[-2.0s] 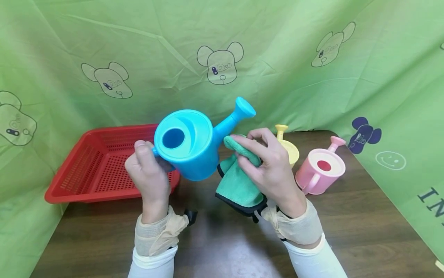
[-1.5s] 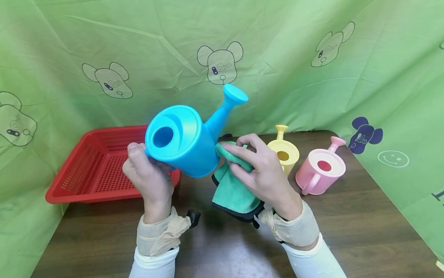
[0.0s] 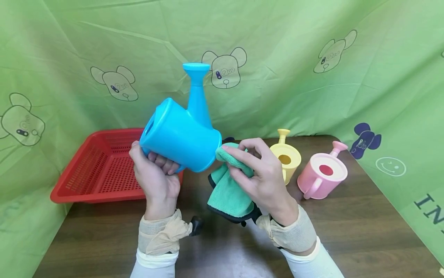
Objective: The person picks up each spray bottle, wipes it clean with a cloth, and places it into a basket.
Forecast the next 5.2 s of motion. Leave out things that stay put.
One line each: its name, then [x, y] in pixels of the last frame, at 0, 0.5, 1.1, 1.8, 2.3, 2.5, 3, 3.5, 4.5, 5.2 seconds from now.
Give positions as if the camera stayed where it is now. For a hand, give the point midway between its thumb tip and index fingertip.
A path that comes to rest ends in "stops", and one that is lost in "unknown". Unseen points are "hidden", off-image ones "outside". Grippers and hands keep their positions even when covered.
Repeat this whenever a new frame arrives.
blue watering can: [182, 137] [195, 141] [199, 139] [189, 135] [186, 134] [184, 134] [176, 134] [171, 134] [169, 133] [190, 138]
green cloth with black trim: [231, 186] [238, 180] [237, 176] [227, 175] [225, 177] [223, 178] [219, 186] [219, 196] [221, 200] [238, 175]
left hand: [148, 152] [164, 154] [172, 152] [168, 154] [167, 153] [165, 154] [160, 155] [156, 154] [151, 155] [171, 155]
right hand: [230, 156] [245, 146] [249, 142] [235, 140] [231, 142] [228, 144] [218, 153] [214, 164] [209, 175] [246, 144]

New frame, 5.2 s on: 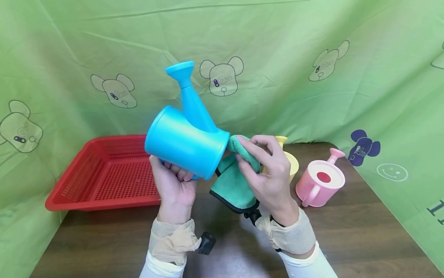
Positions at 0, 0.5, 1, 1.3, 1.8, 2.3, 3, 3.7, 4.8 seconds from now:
blue watering can: [187, 143] [184, 142] [174, 140] [169, 140] [182, 143] [190, 143] [184, 142] [172, 140] [177, 139]
green cloth with black trim: [235, 179] [231, 183] [223, 190] [221, 194] [236, 178] [234, 179] [227, 184] [220, 193] [228, 186]
left hand: [168, 160] [167, 161] [159, 160] [156, 160] [162, 161] [165, 163] [164, 161] [157, 159] [152, 160]
right hand: [242, 148] [234, 154] [219, 165] [214, 172] [241, 151] [243, 151] [229, 159] [214, 173] [228, 163]

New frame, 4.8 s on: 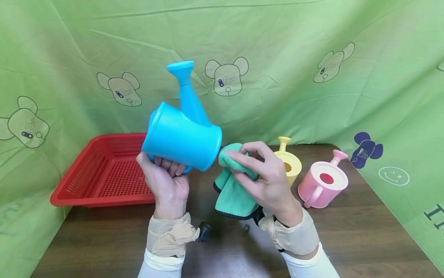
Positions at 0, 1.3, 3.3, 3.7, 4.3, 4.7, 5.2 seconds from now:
blue watering can: [182, 138] [196, 162] [199, 168] [212, 165] [216, 159] [220, 162] [217, 162]
green cloth with black trim: [234, 186] [248, 185] [258, 185] [267, 183] [291, 172] [267, 180] [259, 184]
left hand: [158, 159] [171, 145] [178, 160] [186, 151] [190, 172] [202, 175] [206, 174]
right hand: [233, 163] [243, 157] [255, 158] [268, 151] [301, 140] [267, 153] [254, 156]

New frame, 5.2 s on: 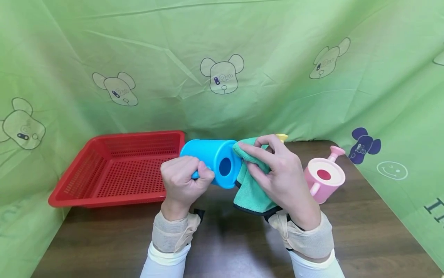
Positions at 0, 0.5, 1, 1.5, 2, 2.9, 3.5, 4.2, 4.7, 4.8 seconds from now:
blue watering can: [212, 161] [211, 161] [208, 155] [207, 154] [219, 165] [217, 160] [214, 162] [219, 169] [217, 172] [216, 172]
green cloth with black trim: [254, 182] [251, 185] [247, 193] [246, 198] [258, 186] [245, 195] [249, 193] [255, 183] [275, 176] [280, 176]
left hand: [201, 173] [202, 172] [193, 166] [190, 163] [207, 168] [205, 167] [201, 165] [208, 172] [200, 176] [196, 176]
right hand: [249, 154] [245, 159] [239, 170] [235, 177] [255, 155] [235, 172] [237, 171] [252, 151] [279, 143] [287, 141]

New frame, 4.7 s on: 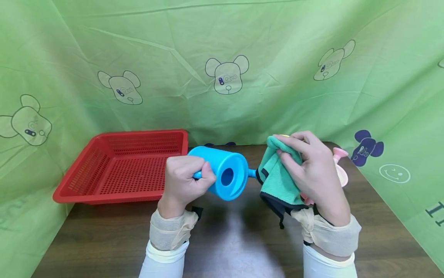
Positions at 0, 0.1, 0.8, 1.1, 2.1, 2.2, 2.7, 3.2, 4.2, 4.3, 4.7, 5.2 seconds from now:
blue watering can: [222, 171] [220, 172] [210, 188] [214, 198] [196, 193] [194, 193] [201, 189] [203, 183] [195, 179] [195, 179] [205, 195] [229, 209]
green cloth with black trim: [279, 177] [284, 176] [271, 179] [263, 188] [253, 191] [253, 191] [258, 180] [248, 178] [244, 178] [244, 178] [258, 188] [265, 186]
left hand: [204, 175] [201, 175] [185, 168] [193, 172] unknown
right hand: [283, 144] [291, 142] [270, 153] [254, 164] [242, 173] [243, 172] [257, 160] [252, 179] [244, 175] [243, 175] [250, 169] [262, 168]

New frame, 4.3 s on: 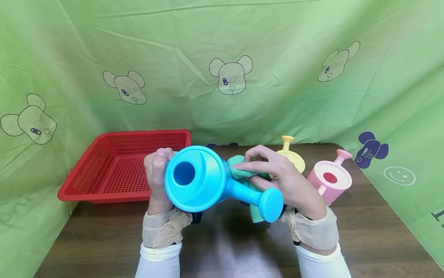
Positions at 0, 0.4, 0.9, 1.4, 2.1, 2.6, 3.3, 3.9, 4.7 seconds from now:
blue watering can: [199, 178] [209, 195] [233, 209] [238, 217] [238, 220] [240, 218] [221, 182] [191, 151] [153, 145]
green cloth with black trim: [248, 178] [262, 188] [269, 186] [255, 186] [249, 186] [255, 182] [263, 172] [267, 174] [267, 175]
left hand: [174, 162] [184, 172] [207, 183] [216, 191] [219, 197] [217, 194] [187, 169] [157, 154] [129, 146]
right hand: [247, 175] [254, 169] [267, 168] [255, 182] [242, 180] [247, 171] [262, 158] stops

